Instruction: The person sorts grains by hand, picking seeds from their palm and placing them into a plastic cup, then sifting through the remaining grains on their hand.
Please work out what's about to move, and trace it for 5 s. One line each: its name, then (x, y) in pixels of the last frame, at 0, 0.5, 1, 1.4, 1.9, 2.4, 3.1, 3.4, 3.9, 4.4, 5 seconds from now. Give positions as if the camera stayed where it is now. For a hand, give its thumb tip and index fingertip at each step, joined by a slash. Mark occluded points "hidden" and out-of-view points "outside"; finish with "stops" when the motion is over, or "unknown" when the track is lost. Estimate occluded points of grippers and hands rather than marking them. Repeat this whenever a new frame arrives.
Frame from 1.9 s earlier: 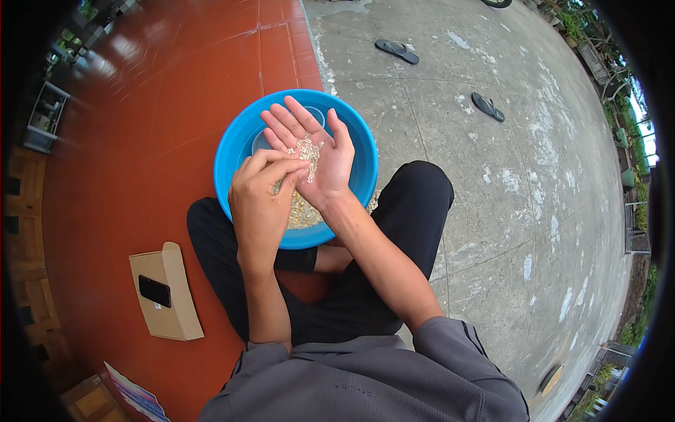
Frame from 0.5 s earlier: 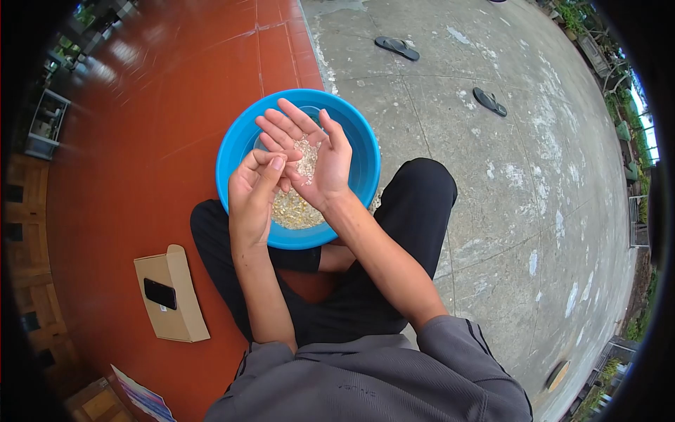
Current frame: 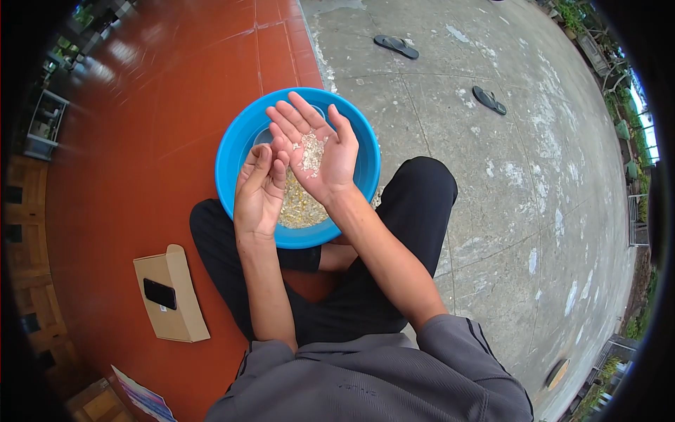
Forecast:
handful of pale grains: (311, 153) (313, 151) (310, 152) (307, 155) (306, 155) (305, 155) (303, 157) (305, 156) (306, 158) (333, 137) (350, 129)
left hand: (260, 150)/(264, 147) (260, 149)/(282, 153) (306, 169)/(306, 155) (305, 175)/(302, 164) (306, 172)/(299, 167) (302, 172)/(297, 170) (304, 183)/(305, 169) (305, 184)/(305, 172) (299, 179)/(295, 176) (248, 151)/(250, 150) (290, 115)/(294, 111)
right hand: (334, 104)/(289, 94) (335, 103)/(292, 94) (332, 104)/(288, 97) (324, 107)/(279, 103) (323, 107)/(276, 105) (323, 108)/(276, 105) (321, 109)/(275, 107) (321, 108)/(274, 107) (324, 107)/(277, 104) (362, 92)/(320, 75) (385, 87)/(344, 65)

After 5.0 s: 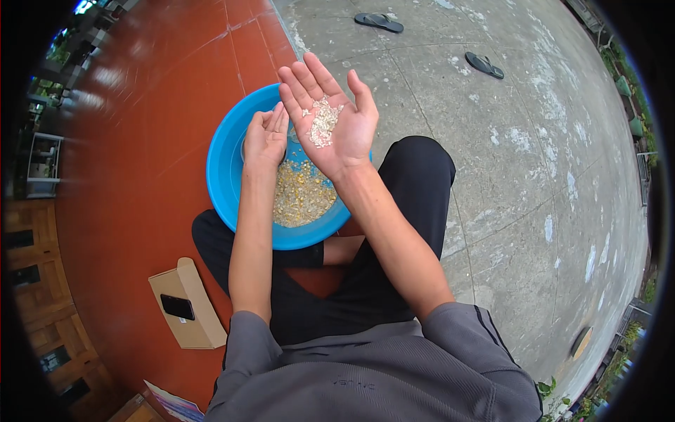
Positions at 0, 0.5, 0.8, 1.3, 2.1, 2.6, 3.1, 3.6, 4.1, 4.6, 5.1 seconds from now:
handful of pale grains: (323, 122) (324, 122) (324, 122) (324, 122) (284, 162) (305, 172) (300, 177) (298, 177) (324, 158) (328, 156) (331, 154)
left hand: (271, 114)/(274, 108) (259, 106)/(276, 103) (258, 101)/(272, 96) (244, 86)/(263, 68) (236, 182)/(225, 159) (284, 194)/(283, 177) (284, 189)/(280, 181) (274, 182)/(273, 181) (264, 130)/(263, 140) (270, 137)/(272, 130) (260, 120)/(265, 115)

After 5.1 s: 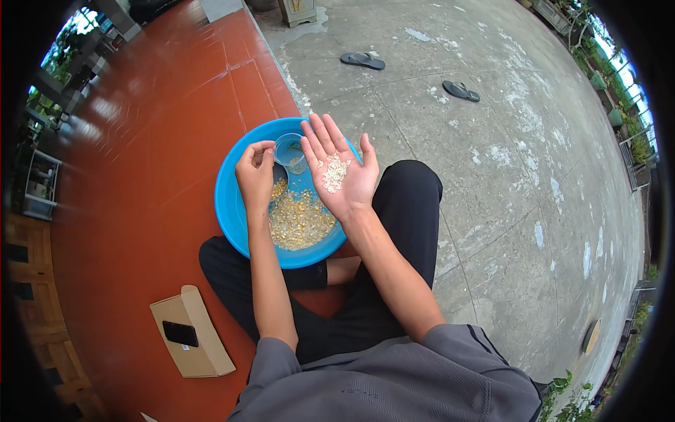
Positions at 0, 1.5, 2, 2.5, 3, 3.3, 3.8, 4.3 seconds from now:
handful of pale grains: (333, 173) (322, 179) stops
left hand: (269, 148)/(273, 144) (295, 195)/(309, 182) (298, 197)/(312, 183) (292, 197)/(307, 188) (293, 196)/(306, 185) (292, 198)/(301, 196) (295, 197)/(302, 172) (294, 196)/(304, 176)
right hand: (368, 132)/(324, 115) (350, 136)/(306, 123) unknown

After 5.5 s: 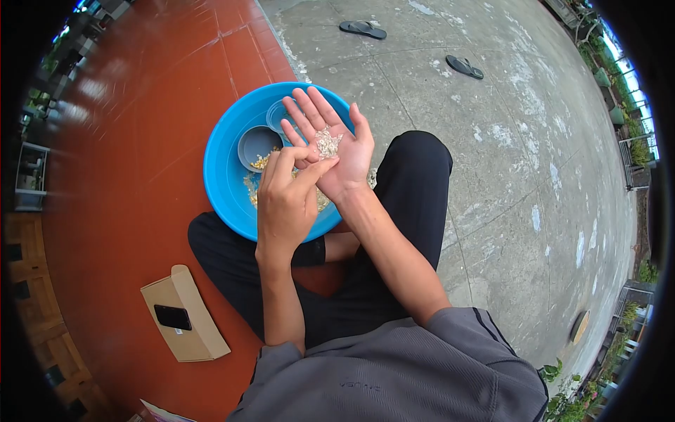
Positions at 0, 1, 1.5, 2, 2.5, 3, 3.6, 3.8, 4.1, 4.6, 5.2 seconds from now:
handful of pale grains: (327, 143) (325, 145) (319, 147) (307, 158) (310, 156) (310, 157) (311, 156) (309, 157) (309, 157) (335, 138) (333, 138)
left hand: (306, 176)/(329, 160) (299, 173)/(316, 162) (306, 169)/(310, 158) (299, 175)/(297, 166) (298, 170)/(295, 166) (300, 165)/(296, 160) (299, 174)/(298, 167) (300, 172)/(299, 167) (300, 169)/(298, 165) (277, 112)/(272, 113) (291, 112)/(289, 108)
right hand: (355, 103)/(307, 88) (353, 103)/(306, 89) (345, 105)/(298, 94) (326, 113)/(280, 109) (328, 110)/(281, 106) (331, 111)/(284, 105) (330, 111)/(283, 106) (327, 112)/(281, 108) (324, 113)/(279, 109) (361, 98)/(320, 84) (363, 99)/(317, 83)

